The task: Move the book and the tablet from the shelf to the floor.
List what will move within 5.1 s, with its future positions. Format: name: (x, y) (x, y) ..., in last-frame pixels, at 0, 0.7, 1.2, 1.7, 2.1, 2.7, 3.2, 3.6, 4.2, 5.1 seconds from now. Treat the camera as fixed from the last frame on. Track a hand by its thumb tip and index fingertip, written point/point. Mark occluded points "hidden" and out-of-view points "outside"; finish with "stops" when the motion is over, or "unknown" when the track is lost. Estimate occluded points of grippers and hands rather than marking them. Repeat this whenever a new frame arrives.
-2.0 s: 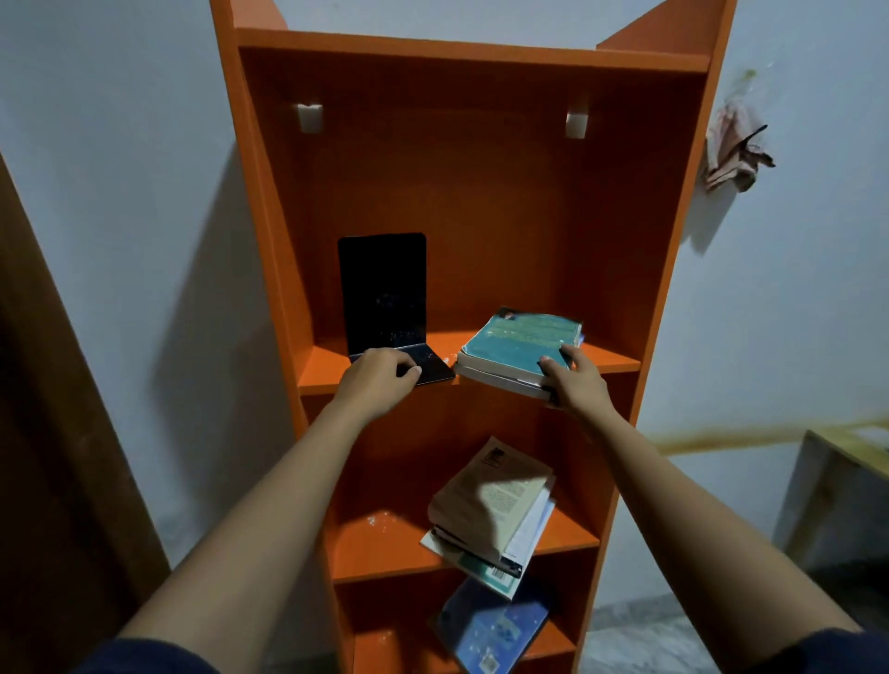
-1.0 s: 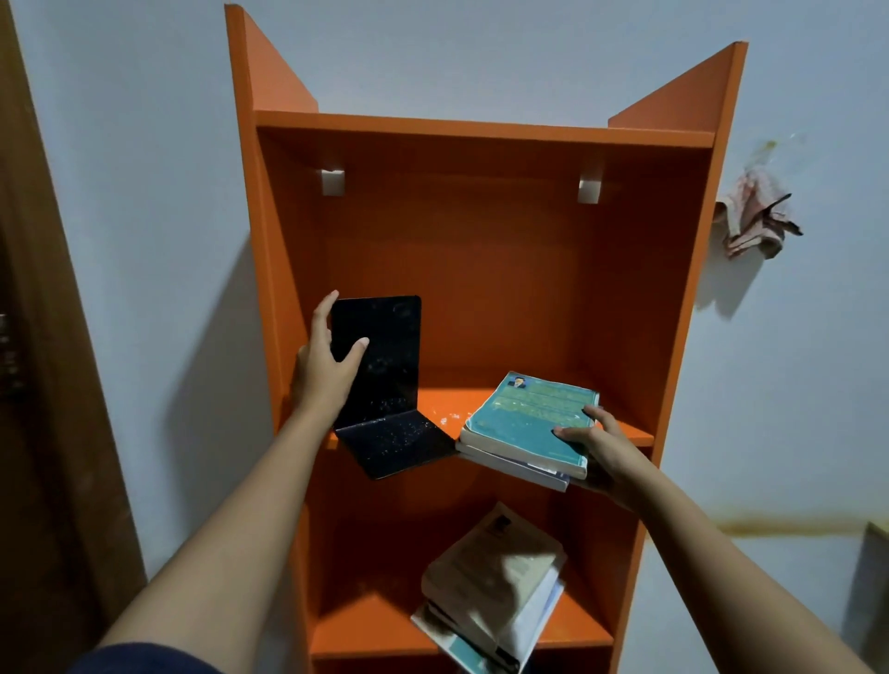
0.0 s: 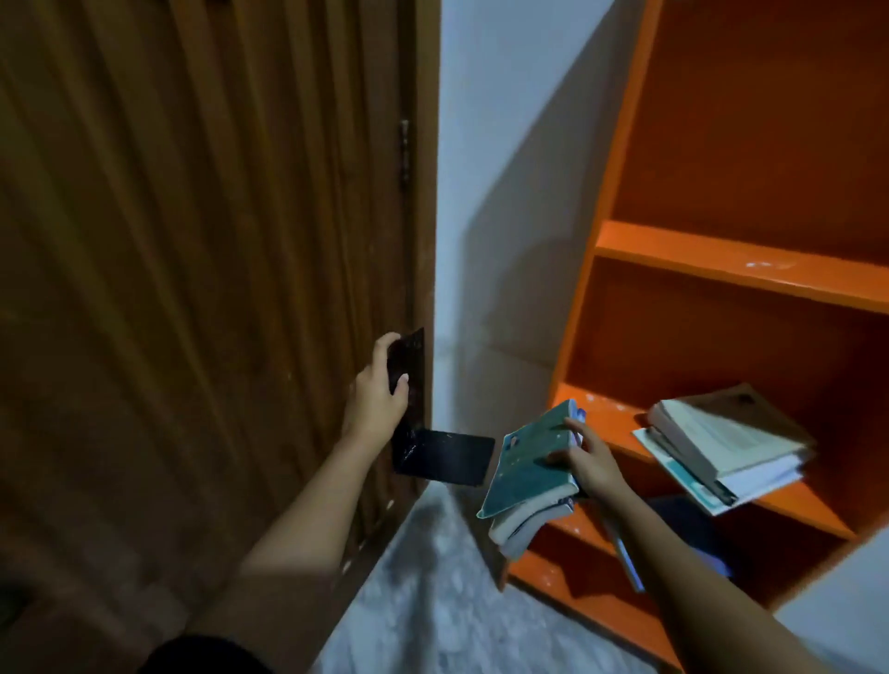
black L-shaped bookend (tablet): (424, 441) (387, 564) (374, 669) outside outside outside outside stops
book stack with teal cover: (532, 470) (461, 523) (440, 637) (432, 652) (433, 646) (429, 650) (436, 644) stops
thick book stack with cream cover: (728, 442) (728, 442) (728, 442) (728, 442) (728, 442) (728, 442) (728, 442) (728, 442) (728, 442) (698, 440)
blue book: (683, 539) (683, 539) (683, 539) (683, 539) (683, 539) (683, 539) (683, 539) (683, 539) (683, 539) (647, 544)
left hand: (405, 373)/(396, 331) (360, 524)/(343, 511) (360, 661)/(348, 655) outside outside outside (405, 587)/(382, 572) (465, 461)/(451, 446) (610, 523)/(600, 505) (637, 578)/(618, 540)
right hand: (544, 459)/(554, 419) (467, 519)/(461, 491) (451, 636)/(451, 606) (444, 653)/(443, 622) (451, 661)/(446, 630) (445, 664)/(442, 638) (446, 572)/(440, 555) (521, 449)/(517, 430) (717, 448)/(757, 455) (696, 455)/(735, 456)

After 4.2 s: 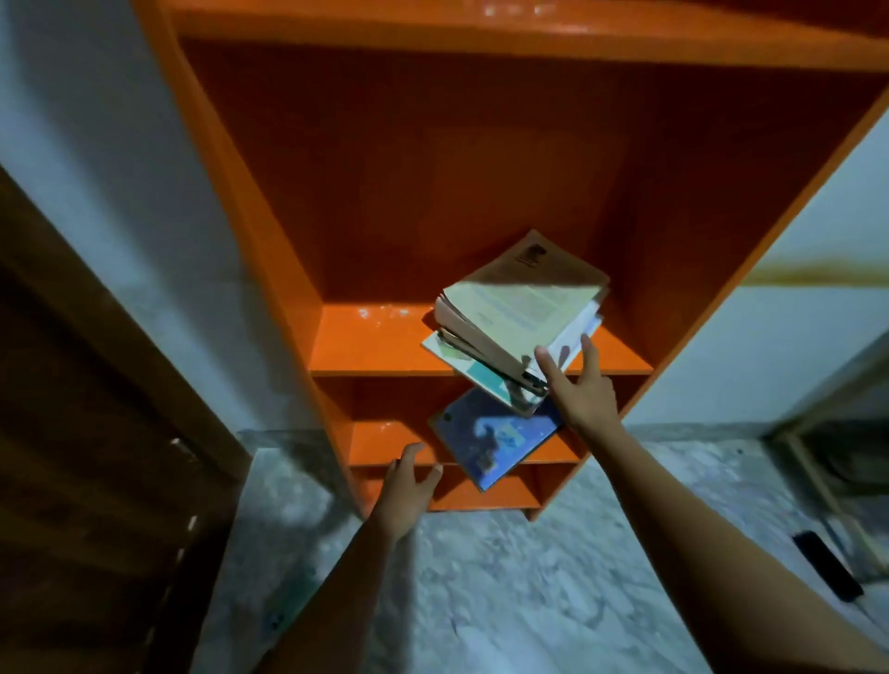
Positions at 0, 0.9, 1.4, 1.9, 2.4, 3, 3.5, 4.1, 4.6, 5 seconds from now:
thick book stack with cream cover: (520, 317) (513, 323) (512, 343) (514, 360) (446, 488) (249, 623) (310, 591) (341, 617) (358, 619) (350, 630)
blue book: (493, 434) (494, 434) (475, 454) (463, 474) (377, 575) outside outside outside outside outside
left hand: (440, 468)/(426, 445) (490, 479)/(465, 447) (474, 472)/(446, 453) (460, 476)/(445, 462) (334, 604)/(305, 565) outside outside outside outside outside
right hand: (533, 346)/(577, 331) (514, 351)/(554, 330) (535, 353)/(549, 329) (529, 388)/(557, 352) (469, 515)/(486, 451) (262, 610)/(274, 573) (319, 582)/(321, 552) (352, 605)/(344, 584) (368, 608)/(361, 583) (358, 620)/(354, 584)

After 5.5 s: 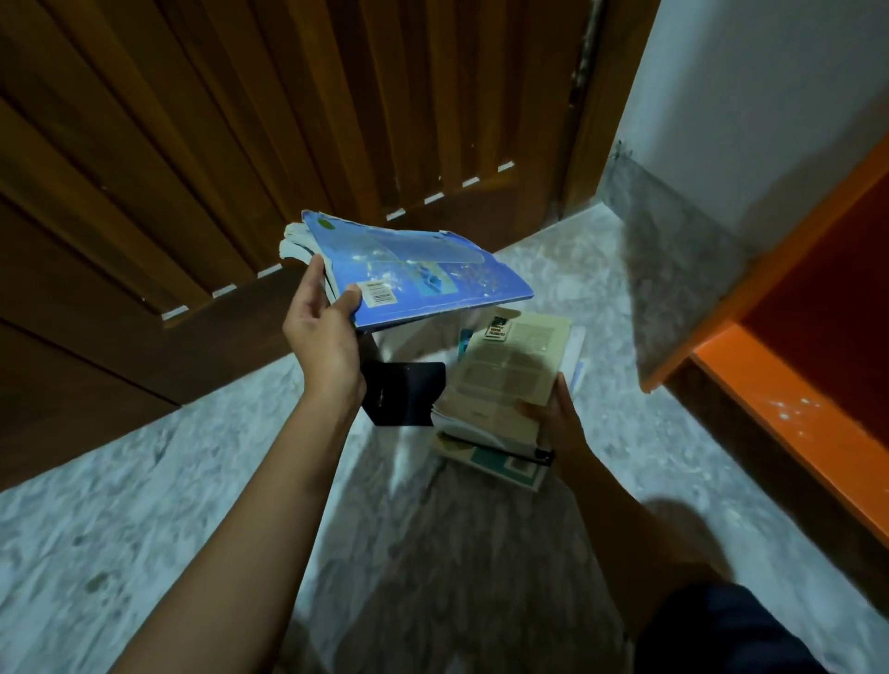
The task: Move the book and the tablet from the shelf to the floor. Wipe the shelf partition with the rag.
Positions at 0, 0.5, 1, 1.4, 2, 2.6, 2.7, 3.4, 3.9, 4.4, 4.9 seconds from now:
thick book stack with cream cover: (504, 389) (513, 415) (510, 481) (510, 481) (510, 481) (510, 481) (510, 481) (510, 481) hidden hidden hidden
blue book: (407, 274) (482, 308) (559, 395) (543, 402) (524, 386) (521, 329) (521, 329) (521, 329) (521, 329) hidden hidden
left hand: (355, 294)/(318, 261) (416, 318)/(380, 284) (507, 404)/(462, 364) (494, 457)/(482, 442) (472, 412)/(443, 385) (459, 405)/(450, 391) (459, 386)/(447, 374) unknown
right hand: (510, 405)/(535, 375) (552, 421)/(575, 401) (542, 402)/(580, 396) (562, 423)/(595, 384) (545, 416)/(569, 375) (545, 414)/(560, 391) (551, 404)/(560, 381) unknown

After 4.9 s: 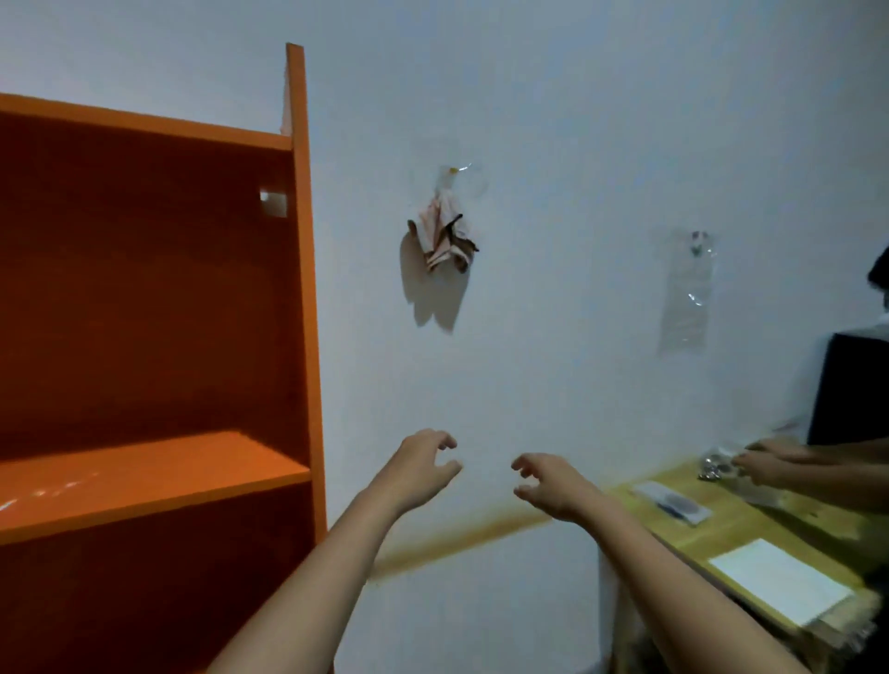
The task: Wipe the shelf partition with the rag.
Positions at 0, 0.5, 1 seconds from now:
left hand: (460, 458)/(455, 442) (439, 217)/(427, 201) (438, 214)/(432, 203)
right hand: (515, 488)/(514, 468) (492, 231)/(488, 223) (460, 211)/(457, 202)

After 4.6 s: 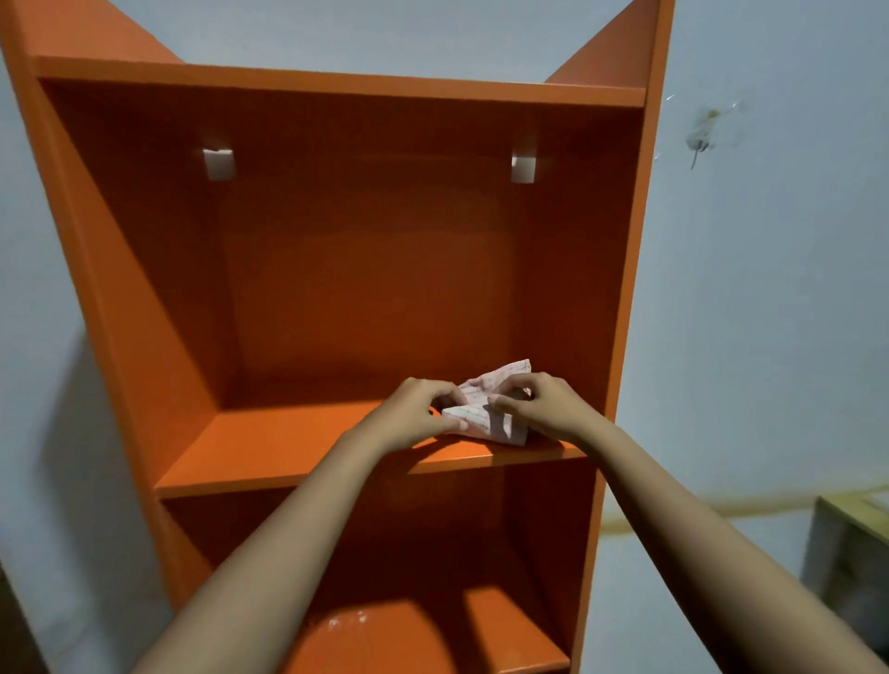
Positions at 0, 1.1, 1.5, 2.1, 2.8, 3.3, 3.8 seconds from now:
white rag with red stripes: (489, 406) (471, 389) (401, 396) (333, 460) (274, 432) (336, 394) (243, 443)
left hand: (463, 426)/(468, 411) (290, 427)/(278, 415) (286, 426)/(274, 414) (265, 441)/(268, 432) (150, 384)/(85, 341) (152, 390)/(93, 350) (154, 409)/(89, 369)
right hand: (490, 398)/(490, 399) (462, 382)/(472, 376) (389, 395)/(391, 382) (324, 464)/(319, 444) (281, 428)/(268, 420) (338, 383)/(332, 384) (246, 431)/(232, 424)

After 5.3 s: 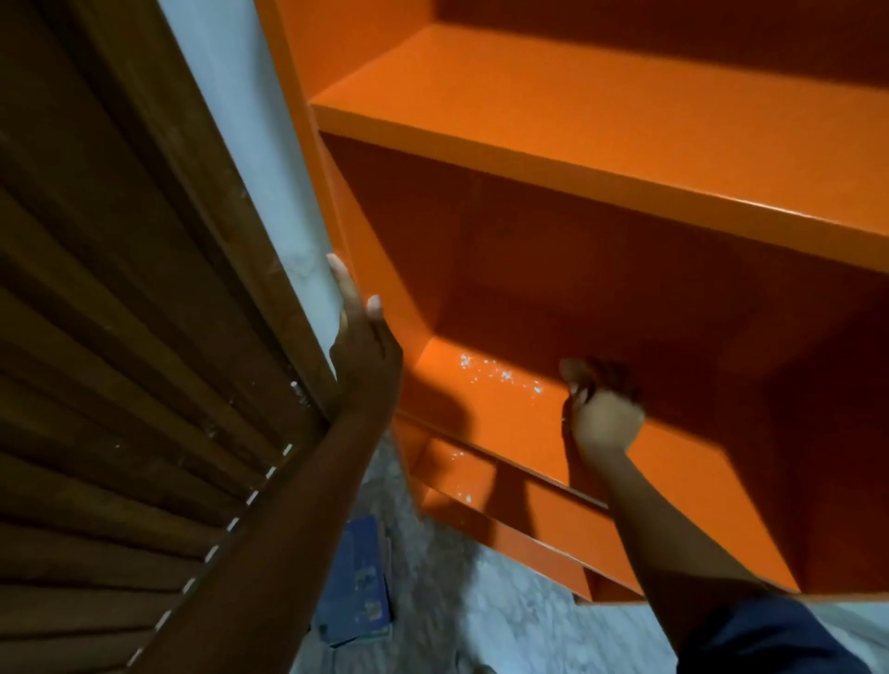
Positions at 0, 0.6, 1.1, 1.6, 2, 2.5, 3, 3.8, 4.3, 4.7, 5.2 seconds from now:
white rag with red stripes: (590, 375) (488, 372) (435, 361) (399, 442) (461, 497) (493, 480) (487, 470) (577, 493) (514, 453) (450, 488) (583, 523)
left hand: (386, 288)/(336, 256) (379, 314)/(329, 265) (380, 328)/(336, 274) (373, 334)/(341, 276) (378, 378)/(349, 325) (403, 436)/(382, 409) (413, 465)/(390, 447) (417, 476)/(396, 464) (409, 460)/(386, 444) (408, 460)/(387, 445) (404, 465)/(382, 451)
right hand: (585, 385)/(584, 370) (502, 358)/(484, 347) (444, 350)/(432, 342) (405, 431)/(393, 426) (470, 479)/(460, 469) (496, 466)/(495, 468) (492, 459)/(485, 451) (581, 501)/(587, 498) (506, 454)/(511, 455) (454, 486)/(448, 474) (593, 519)/(596, 504)

